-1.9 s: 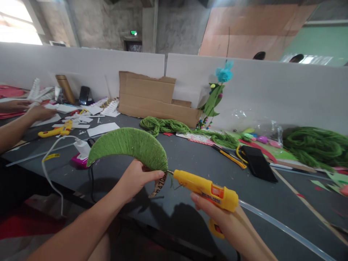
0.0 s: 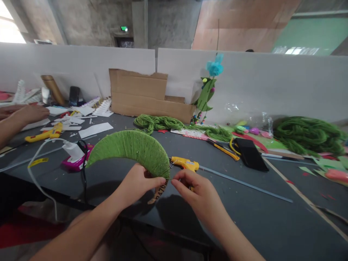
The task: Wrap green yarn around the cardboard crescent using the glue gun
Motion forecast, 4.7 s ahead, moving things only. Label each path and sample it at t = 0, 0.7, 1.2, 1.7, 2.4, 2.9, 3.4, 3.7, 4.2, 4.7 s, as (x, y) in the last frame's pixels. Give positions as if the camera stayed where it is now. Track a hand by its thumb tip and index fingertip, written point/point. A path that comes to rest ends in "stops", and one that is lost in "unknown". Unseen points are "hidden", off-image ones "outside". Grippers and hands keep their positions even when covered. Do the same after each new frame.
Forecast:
green yarn-wrapped cardboard crescent: (138, 144) (145, 148) (151, 152) (157, 157) (152, 157) (150, 155) (151, 153) (148, 153) (149, 144) (149, 143)
left hand: (166, 180)/(168, 176) (171, 185)/(171, 177) (172, 191)/(174, 183) (172, 193)/(172, 188) (156, 185)/(170, 173) (155, 181)/(167, 170) (170, 194)/(170, 172) (164, 187)/(168, 171) (166, 174)/(166, 169) (169, 178)/(169, 176)
right hand: (174, 180)/(174, 185) (179, 176)/(180, 182) (177, 179)/(179, 184) (174, 180)/(175, 184) (170, 192)/(169, 197) (175, 187)/(175, 192) (175, 186)/(177, 193) (170, 192)/(166, 185) (177, 181)/(173, 177) (179, 176)/(178, 180)

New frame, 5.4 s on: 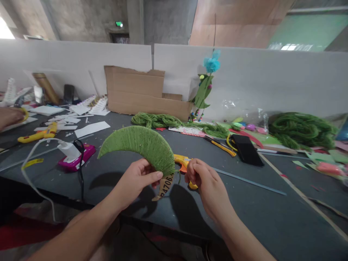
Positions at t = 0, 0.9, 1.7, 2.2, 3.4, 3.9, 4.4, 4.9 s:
green yarn-wrapped cardboard crescent: (146, 142) (177, 121) (186, 132) (177, 131) (174, 162) (198, 198) (201, 200) (177, 169)
left hand: (164, 174)/(163, 172) (176, 171)/(175, 172) (185, 178)/(180, 179) (170, 174)/(163, 171) (164, 172)/(160, 184) (180, 202)/(169, 213) (181, 203)/(175, 214) (176, 186)/(179, 181)
right hand: (191, 165)/(193, 177) (193, 150)/(188, 153) (203, 159)/(196, 161) (198, 157)/(190, 159) (184, 166)/(179, 158) (201, 167)/(201, 180) (211, 162)/(205, 178) (189, 166)/(179, 162)

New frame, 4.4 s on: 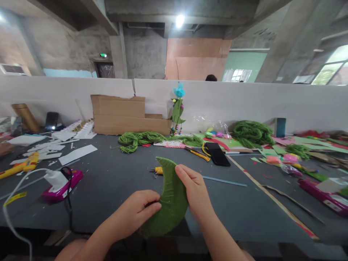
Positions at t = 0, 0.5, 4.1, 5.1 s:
green yarn-wrapped cardboard crescent: (174, 197) (156, 177) (127, 158) (146, 150)
left hand: (161, 203)/(158, 215) (156, 190)/(159, 187) (131, 172)/(129, 174) (156, 175)/(156, 179)
right hand: (177, 167)/(176, 180) (164, 173)/(158, 171) (182, 132)/(178, 139) (160, 163)/(161, 167)

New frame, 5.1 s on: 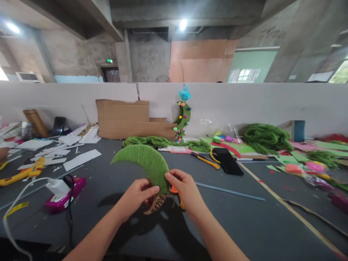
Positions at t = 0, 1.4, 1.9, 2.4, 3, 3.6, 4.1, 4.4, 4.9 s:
green yarn-wrapped cardboard crescent: (150, 159) (135, 168) (122, 167) (114, 165) (102, 170) (108, 166) (111, 168) stops
yellow hot glue gun: (176, 190) (176, 190) (176, 190) (172, 182) (172, 180) (168, 197) (165, 199) stops
left hand: (161, 189)/(161, 193) (153, 187)/(154, 186) (146, 183)/(146, 177) (137, 181)/(138, 176) (122, 185)/(122, 181) (126, 183)/(127, 179) (125, 187)/(127, 184) stops
right hand: (166, 175)/(166, 180) (160, 189)/(160, 189) (174, 183)/(169, 174) (175, 191)/(179, 189) (165, 196)/(164, 193) (158, 202)/(159, 208) (155, 202)/(160, 219) (154, 203)/(160, 219) (155, 203)/(162, 216)

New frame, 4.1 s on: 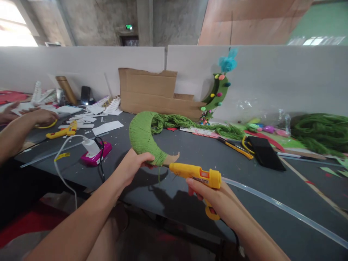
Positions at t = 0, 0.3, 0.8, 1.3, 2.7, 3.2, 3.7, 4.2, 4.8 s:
green yarn-wrapped cardboard crescent: (141, 136) (141, 136) (141, 136) (142, 136) (144, 138) (141, 137) (150, 143) (154, 146) (165, 152)
yellow hot glue gun: (199, 176) (197, 176) (198, 176) (199, 175) (203, 173) (208, 160) (197, 160) stops
left hand: (154, 157)/(156, 155) (155, 157)/(156, 154) (155, 158)/(157, 155) (155, 158)/(157, 156) (155, 159)/(156, 154) (153, 155)/(155, 152) (166, 163)/(169, 159) (174, 163)/(176, 162) (178, 170)/(184, 165)
right hand: (188, 177)/(193, 194) (186, 178)/(191, 194) (188, 178)/(194, 192) (188, 177)/(191, 188) (191, 175)/(200, 192) (202, 172)/(196, 170) (200, 162)/(205, 172) (185, 182)/(176, 181) (190, 178)/(191, 182)

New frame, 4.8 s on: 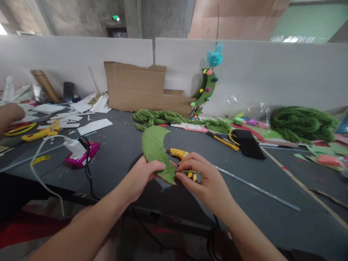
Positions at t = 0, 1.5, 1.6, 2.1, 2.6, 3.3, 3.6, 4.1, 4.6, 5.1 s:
green yarn-wrapped cardboard crescent: (154, 148) (167, 134) (168, 134) (167, 135) (168, 134) (162, 133) (162, 132) (156, 133) (116, 162) (121, 159)
left hand: (167, 165)/(173, 160) (173, 170)/(169, 162) (173, 170)/(170, 162) (173, 170)/(168, 165) (172, 168)/(166, 168) (174, 170)/(173, 162) (177, 173)/(175, 161) (174, 172)/(172, 171) (160, 166)/(162, 165) (172, 172)/(176, 175)
right hand: (179, 172)/(179, 176) (182, 164)/(185, 167) (182, 163)/(185, 166) (182, 164)/(184, 168) (180, 165)/(183, 168) (181, 164)/(181, 167) (181, 164)/(181, 168) (180, 165)/(179, 172) (175, 177)/(168, 178) (179, 175)/(178, 181)

